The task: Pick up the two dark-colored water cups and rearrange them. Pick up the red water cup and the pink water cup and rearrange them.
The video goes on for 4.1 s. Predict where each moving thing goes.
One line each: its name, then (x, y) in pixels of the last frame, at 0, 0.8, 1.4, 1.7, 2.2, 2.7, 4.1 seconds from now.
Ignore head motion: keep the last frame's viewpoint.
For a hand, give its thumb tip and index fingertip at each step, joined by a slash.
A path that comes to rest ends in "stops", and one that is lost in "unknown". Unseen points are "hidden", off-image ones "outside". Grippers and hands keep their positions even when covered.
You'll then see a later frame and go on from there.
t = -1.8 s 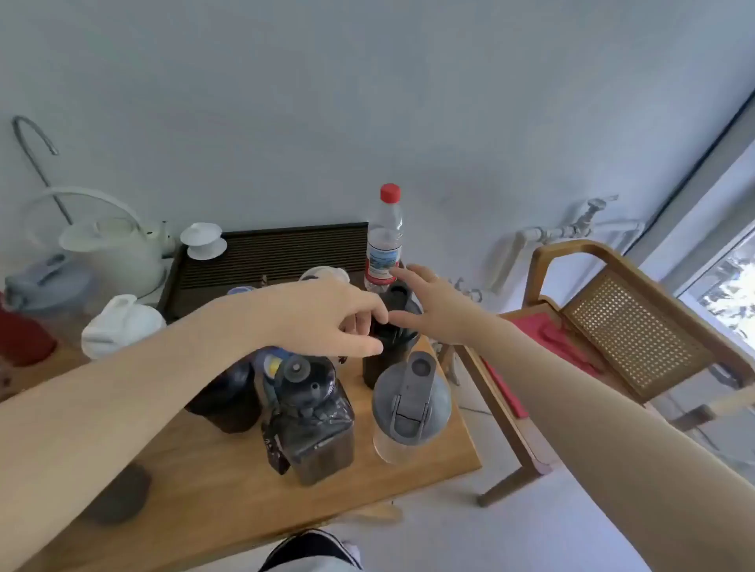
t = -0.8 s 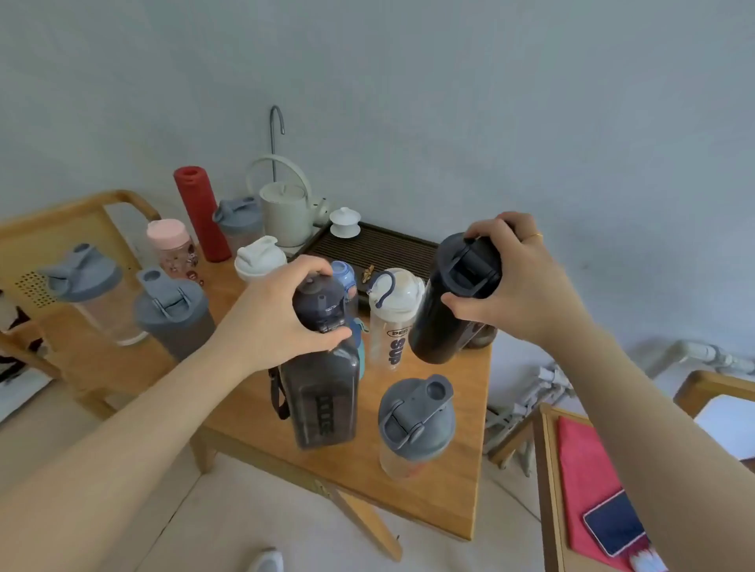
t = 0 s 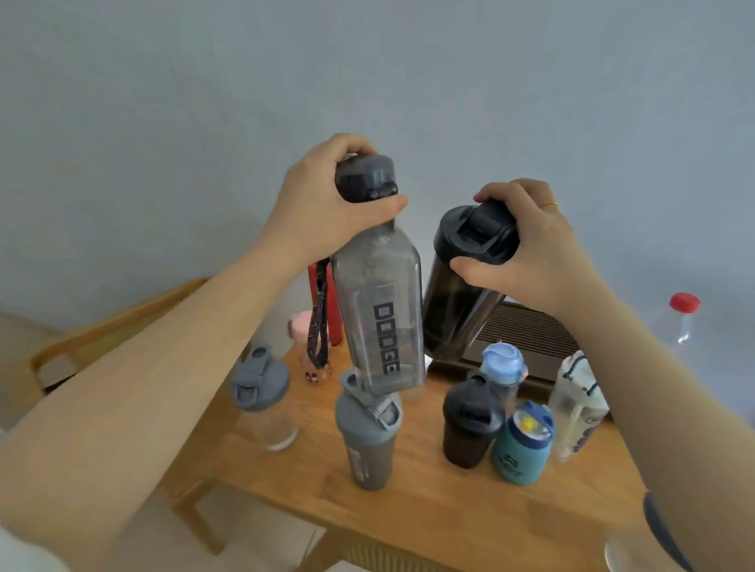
dark translucent square DODGE bottle: (377, 287) (311, 322) (291, 341) (288, 341) (275, 335) stops
tall black shaker cup: (465, 281) (351, 312) (337, 359) (334, 359) (329, 379) (339, 384) (339, 384)
red thermos: (323, 301) (323, 301) (323, 301) (323, 301) (323, 301) (323, 301) (302, 218)
pink-lidded cartoon cup: (309, 346) (309, 346) (309, 346) (309, 346) (309, 346) (309, 346) (380, 278)
left hand: (405, 196)/(382, 156) (332, 295)/(330, 262) (298, 333)/(329, 302) (294, 329)/(315, 302) (278, 325)/(306, 297) (273, 275)/(280, 260) (316, 207)/(331, 183)
right hand: (452, 265)/(472, 200) (342, 314)/(351, 275) (331, 370)/(335, 332) (314, 356)/(340, 316) (314, 385)/(321, 337) (312, 315)/(307, 296) (370, 255)/(403, 234)

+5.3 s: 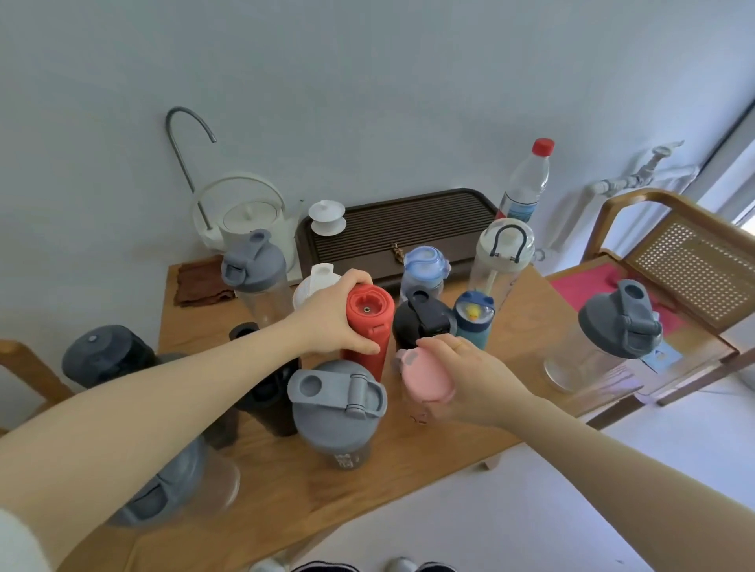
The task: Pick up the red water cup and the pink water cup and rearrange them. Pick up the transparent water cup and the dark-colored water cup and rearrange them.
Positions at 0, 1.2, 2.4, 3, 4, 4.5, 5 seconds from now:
dark translucent square DODGE bottle: (132, 372) (132, 372) (132, 372) (131, 376) (153, 290) (117, 340) (132, 336)
red thermos: (368, 330) (355, 353) stops
transparent cup with white lid and navy loop: (500, 262) (501, 258) (62, 144) (79, 282) (129, 281) (140, 268) (123, 266)
left hand: (381, 350)/(378, 289) (429, 266)/(431, 261) (113, 167)/(23, 51) (104, 289)/(56, 232) (149, 294)/(120, 254) (143, 300)/(117, 258) (151, 353)/(129, 288)
right hand: (416, 401)/(412, 332) (480, 248)/(535, 214) (62, 175)/(130, 22) (111, 362)/(111, 310) (147, 278)/(143, 237) (78, 332)/(91, 280) (123, 268)/(120, 232)

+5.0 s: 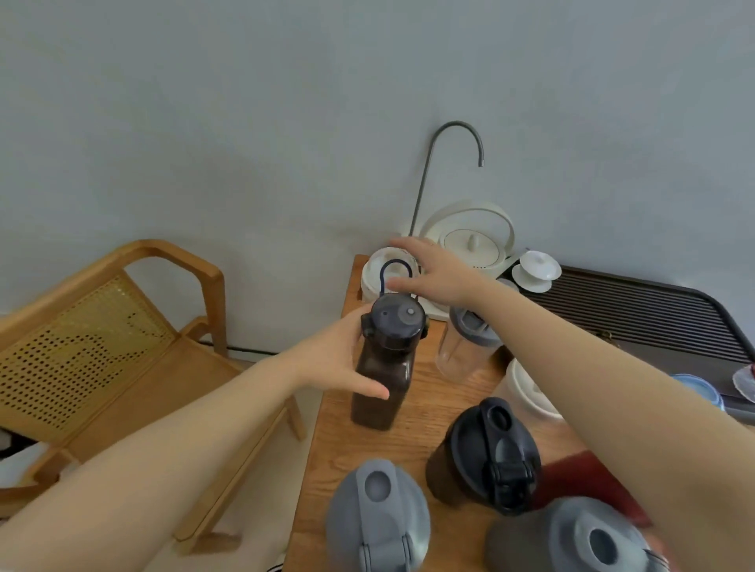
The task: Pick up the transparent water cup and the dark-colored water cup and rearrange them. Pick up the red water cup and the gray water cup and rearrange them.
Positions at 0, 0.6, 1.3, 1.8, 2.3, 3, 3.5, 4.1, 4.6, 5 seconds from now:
dark translucent square DODGE bottle: (387, 362) (311, 299) (374, 277) (381, 253) stops
red thermos: (584, 484) (584, 484) (584, 484) (584, 484) (584, 484) (584, 484) (603, 470) (630, 371) (574, 272) (491, 200)
transparent cup with white lid and navy loop: (387, 278) (384, 311) (378, 332) (351, 334) (367, 340) (379, 344) (385, 333) stops
clear shaker with gray lid and printed label: (470, 342) (470, 342) (470, 342) (470, 342) (462, 330) (435, 319) (477, 320) stops
left hand: (396, 387)/(401, 313) (332, 325)/(312, 251) (388, 298)/(376, 249) (346, 306)/(349, 276) (385, 355)/(383, 286) (422, 339)/(418, 275) (561, 394)/(571, 357) (647, 382)/(650, 298) (638, 246)/(627, 154) (526, 178)/(508, 100)
right hand: (386, 280)/(386, 239) (392, 323)/(375, 258) (384, 352)/(374, 288) (344, 357)/(359, 265) (447, 325)/(490, 269) (446, 313)/(474, 259) (620, 490)/(595, 406) (676, 342)/(652, 278) (595, 203)/(591, 141) (483, 256)/(472, 241)

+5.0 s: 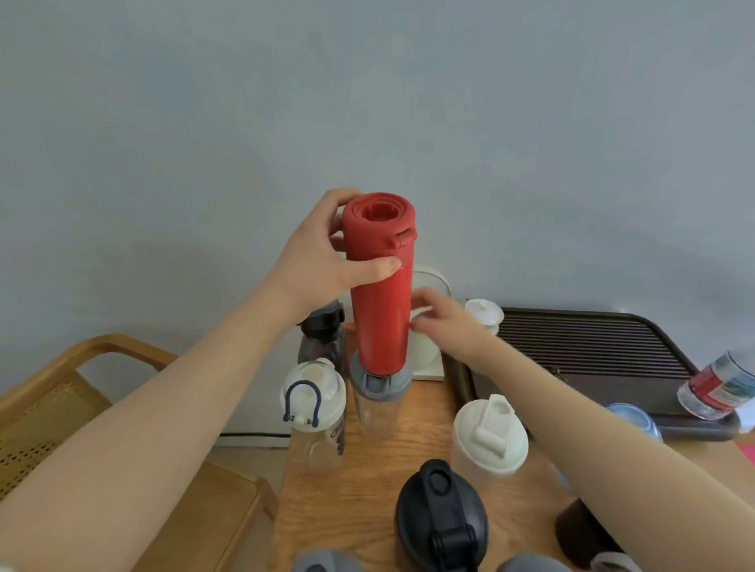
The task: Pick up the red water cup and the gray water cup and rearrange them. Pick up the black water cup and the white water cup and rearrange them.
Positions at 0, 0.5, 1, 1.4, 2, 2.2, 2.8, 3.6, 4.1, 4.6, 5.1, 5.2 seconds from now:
tall black shaker cup: (440, 521) (440, 521) (440, 521) (440, 521) (440, 521) (440, 521) (440, 521) (428, 523) (391, 460) (390, 449) (375, 434) (374, 431)
red thermos: (381, 283) (356, 271) (394, 327) (387, 359) (378, 362) (376, 368) (376, 380) (374, 348) stops
clear shaker with gray lid and printed label: (380, 399) (386, 386) (437, 376) (435, 372) (426, 377) (423, 371) (421, 380) (429, 367) stops
white shaker cup: (487, 442) (487, 442) (487, 442) (487, 442) (487, 442) (487, 442) (487, 442) (486, 456) (466, 470) (447, 461) (430, 472) (430, 472)
left hand: (400, 265)/(379, 202) (372, 251)/(354, 196) (414, 321)/(404, 268) (394, 368)/(401, 325) (381, 351)/(384, 319) (376, 351)/(380, 325) (390, 368)/(408, 320) (451, 538)/(453, 450) (404, 451)/(417, 387) (391, 464)/(407, 372) (333, 429)/(335, 347) (316, 453)/(331, 357)
right hand: (407, 321)/(395, 308) (384, 379)/(390, 333) (447, 374)/(430, 328) (439, 376)/(421, 326) (427, 378)/(429, 321) (426, 367)/(428, 317) (405, 383)/(423, 309) (493, 468)/(474, 424) (465, 481)/(441, 418) (443, 470)/(441, 398) (376, 437)/(385, 369) (367, 434)/(382, 364)

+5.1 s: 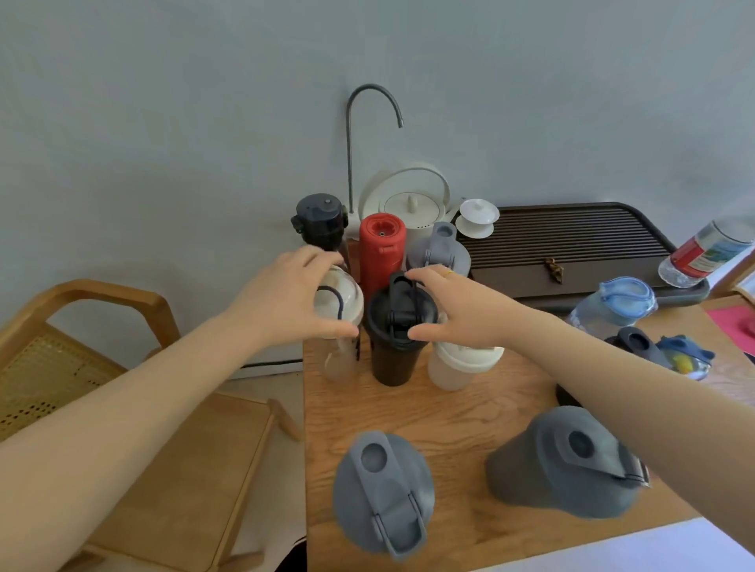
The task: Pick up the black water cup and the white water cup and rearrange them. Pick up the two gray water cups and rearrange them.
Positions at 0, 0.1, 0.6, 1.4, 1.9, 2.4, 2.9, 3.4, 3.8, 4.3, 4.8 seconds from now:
tall black shaker cup: (396, 333) (395, 331) (385, 332) (391, 329) (391, 329) (391, 329) (393, 337) (392, 346) (438, 424) (450, 419) (450, 419)
transparent cup with white lid and navy loop: (337, 321) (334, 322) (324, 328) (330, 339) (327, 329) stops
white shaker cup: (462, 360) (462, 360) (462, 360) (448, 350) (483, 343) (529, 350) (552, 346) stops
clear shaker with gray lid: (383, 493) (383, 493) (383, 493) (383, 493) (383, 493) (383, 493) (383, 493) (389, 487) (376, 463) (379, 443) (402, 367)
smoky gray shaker cup: (563, 463) (563, 463) (563, 463) (563, 463) (563, 463) (563, 463) (563, 463) (563, 463) (563, 463) (543, 457) (528, 342)
left hand: (363, 328)/(348, 249) (347, 354)/(345, 261) (333, 340)/(334, 276) (336, 340)/(352, 279) (373, 332)/(362, 279) (433, 391)/(433, 369) (446, 430)/(420, 368) (439, 559)/(395, 403) (409, 523)/(383, 383) (406, 483)/(398, 366) (433, 389)/(429, 273)
right hand: (405, 331)/(401, 268) (394, 330)/(397, 264) (381, 358)/(389, 262) (447, 369)/(455, 285) (484, 353)/(492, 292) (511, 351)/(528, 303) (410, 338)/(405, 272) (398, 373)/(373, 310) (468, 485)/(411, 384) (558, 527)/(532, 400) (528, 367)/(531, 262)

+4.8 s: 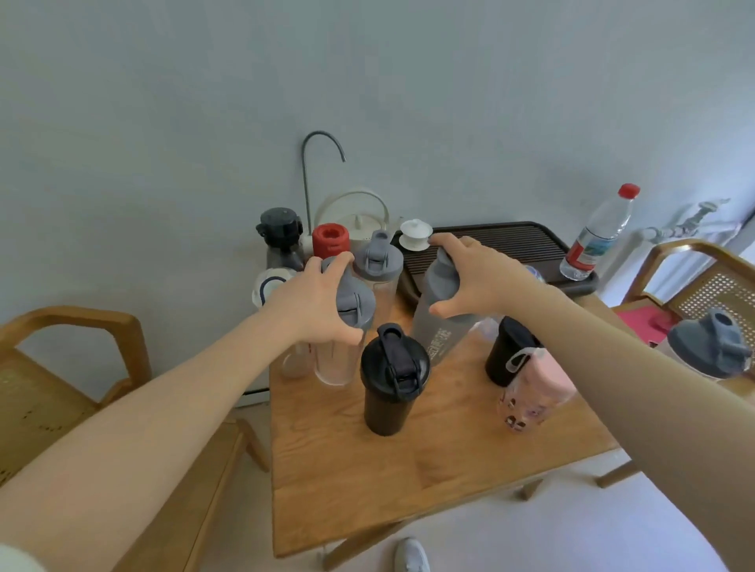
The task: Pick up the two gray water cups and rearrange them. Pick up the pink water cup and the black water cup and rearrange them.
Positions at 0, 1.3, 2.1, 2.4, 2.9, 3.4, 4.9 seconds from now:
tall black shaker cup: (392, 381) (392, 381) (399, 375) (402, 375) (316, 397) (305, 381) (310, 366)
white shaker cup: (456, 305) (456, 305) (454, 310) (456, 326) (396, 388) (347, 389) (369, 361)
clear shaker with gray lid: (343, 324) (350, 307) (343, 306) stops
smoky gray shaker cup: (444, 309) (395, 303) stops
left hand: (363, 330)/(357, 249) (359, 317)/(352, 250) (425, 368)/(405, 311) (421, 408)/(412, 317) (317, 426)/(324, 349) (307, 395)/(322, 332) (494, 386)/(499, 350)
right hand: (429, 308)/(427, 238) (393, 313)/(377, 257) (450, 333)/(440, 280) (446, 347)/(446, 294) (386, 408)/(393, 348) (334, 409)/(352, 325) (521, 376)/(537, 339)

